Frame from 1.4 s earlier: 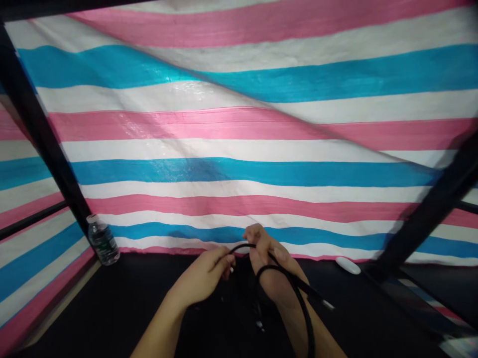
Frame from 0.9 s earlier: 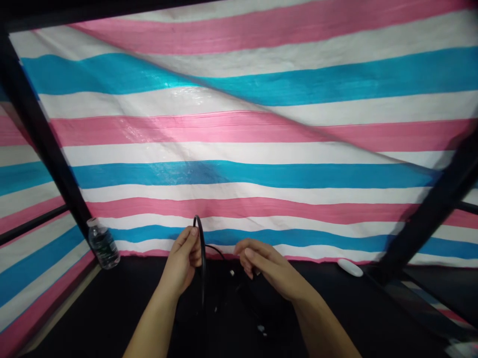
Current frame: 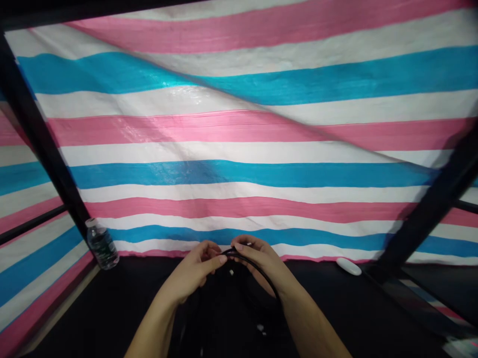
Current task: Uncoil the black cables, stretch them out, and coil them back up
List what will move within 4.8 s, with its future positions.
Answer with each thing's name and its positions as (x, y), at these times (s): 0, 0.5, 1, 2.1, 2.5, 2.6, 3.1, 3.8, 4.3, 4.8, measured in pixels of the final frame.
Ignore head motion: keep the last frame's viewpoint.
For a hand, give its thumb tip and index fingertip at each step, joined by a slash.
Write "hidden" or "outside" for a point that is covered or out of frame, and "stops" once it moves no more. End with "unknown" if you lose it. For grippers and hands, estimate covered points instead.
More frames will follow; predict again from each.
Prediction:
black cable: (233, 255) (230, 253) (229, 241) (229, 243) (230, 260) (228, 260) (238, 233) (249, 229) (235, 231) (227, 229)
left hand: (227, 255)/(224, 258) (227, 252)/(225, 270) (220, 243)/(216, 259) (222, 252)/(224, 258) (237, 268)/(233, 265) (239, 269)/(234, 263) (220, 256)/(224, 251) (227, 254)/(220, 263) (195, 246)/(194, 249) unknown
right hand: (233, 243)/(234, 246) (235, 251)/(238, 269) (241, 247)/(240, 253) (241, 249)/(245, 223) (231, 263)/(221, 263) (231, 259)/(226, 265) (258, 228)/(263, 244) (281, 225)/(280, 243) (266, 228)/(265, 242) (273, 222)/(277, 237)

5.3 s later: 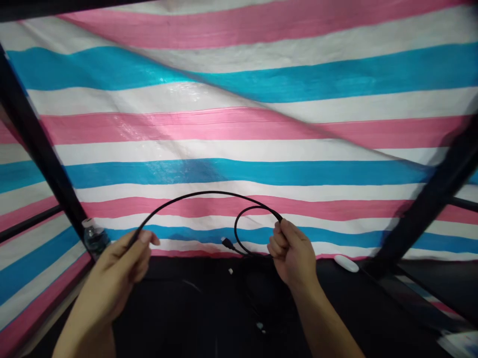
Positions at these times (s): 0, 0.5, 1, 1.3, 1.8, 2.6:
black cable: (232, 199) (240, 220) (223, 229) (223, 233) (216, 236) (221, 254)
left hand: (149, 231)/(151, 243) (226, 251)/(221, 260) (211, 241)/(204, 232) (224, 245)/(220, 237) (214, 242)/(200, 249) (211, 257)/(211, 260)
right hand: (281, 218)/(279, 234) (268, 225)/(265, 242) (236, 236)/(246, 252) (242, 240)/(252, 257) (225, 245)/(227, 257) (219, 259)/(217, 257)

